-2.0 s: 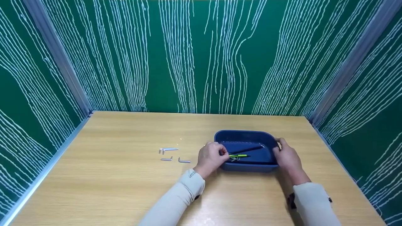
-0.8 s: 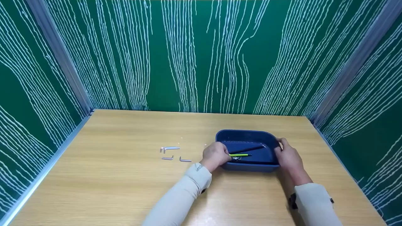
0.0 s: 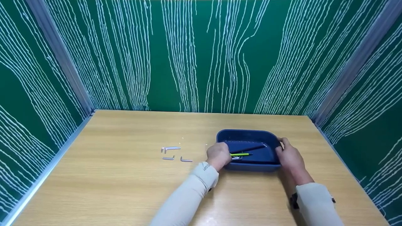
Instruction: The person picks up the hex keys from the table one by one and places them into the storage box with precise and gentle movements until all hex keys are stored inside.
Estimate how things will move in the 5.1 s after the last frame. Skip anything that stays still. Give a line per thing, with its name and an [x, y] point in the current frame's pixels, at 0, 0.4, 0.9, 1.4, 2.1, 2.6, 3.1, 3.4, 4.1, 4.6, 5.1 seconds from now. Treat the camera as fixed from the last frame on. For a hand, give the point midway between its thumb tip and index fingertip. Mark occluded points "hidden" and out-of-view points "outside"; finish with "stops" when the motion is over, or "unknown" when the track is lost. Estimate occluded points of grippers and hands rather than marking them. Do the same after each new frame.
left hand: [235, 156] [240, 156] [237, 149] [229, 141] [215, 143] [207, 148] [197, 154] [194, 157] [193, 160] [193, 161] [197, 159]

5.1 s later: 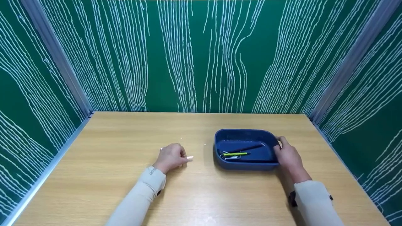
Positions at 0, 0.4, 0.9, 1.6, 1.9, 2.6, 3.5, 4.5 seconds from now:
short silver hex key: [189, 158] [192, 155] [195, 154] [204, 150] [210, 148] [228, 152] [230, 154] [232, 157]
left hand: [195, 159] [196, 156] [200, 156] [210, 150] [216, 149] [232, 152] [234, 154] [233, 155]

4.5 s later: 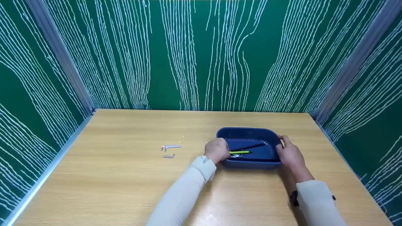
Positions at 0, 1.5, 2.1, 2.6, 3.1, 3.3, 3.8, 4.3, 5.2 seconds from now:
left hand: [235, 153] [238, 147] [230, 138] [217, 137] [198, 138] [190, 140] [180, 145] [177, 147] [176, 149]

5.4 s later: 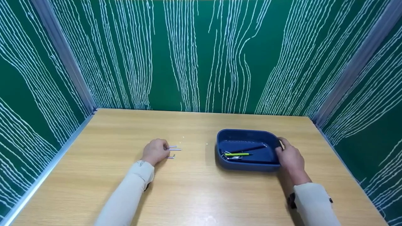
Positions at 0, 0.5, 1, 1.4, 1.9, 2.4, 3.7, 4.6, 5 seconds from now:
long silver hex key: [174, 149] [174, 151] [174, 150] [174, 150] [175, 149] [176, 147] [190, 142] [206, 142] [219, 142]

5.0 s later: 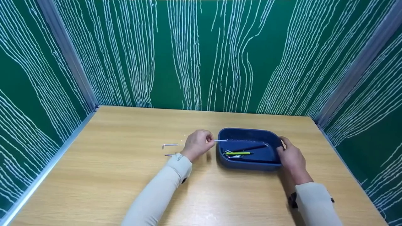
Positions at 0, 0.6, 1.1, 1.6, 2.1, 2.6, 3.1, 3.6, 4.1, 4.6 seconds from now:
long silver hex key: [220, 141] [232, 144] [233, 148] [234, 150] [234, 154] [235, 154] [236, 155] [236, 156] hidden hidden
left hand: [221, 140] [233, 143] [235, 146] [236, 148] [237, 149] [239, 149] [239, 149] [240, 148] [238, 146] [233, 144]

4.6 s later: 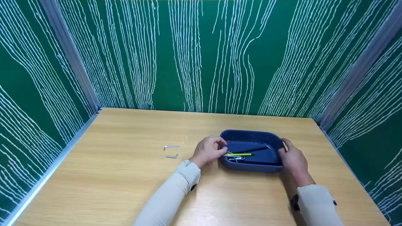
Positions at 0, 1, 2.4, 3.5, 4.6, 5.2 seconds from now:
left hand: [235, 145] [197, 137] [176, 145] [174, 147] [174, 150] [171, 147]

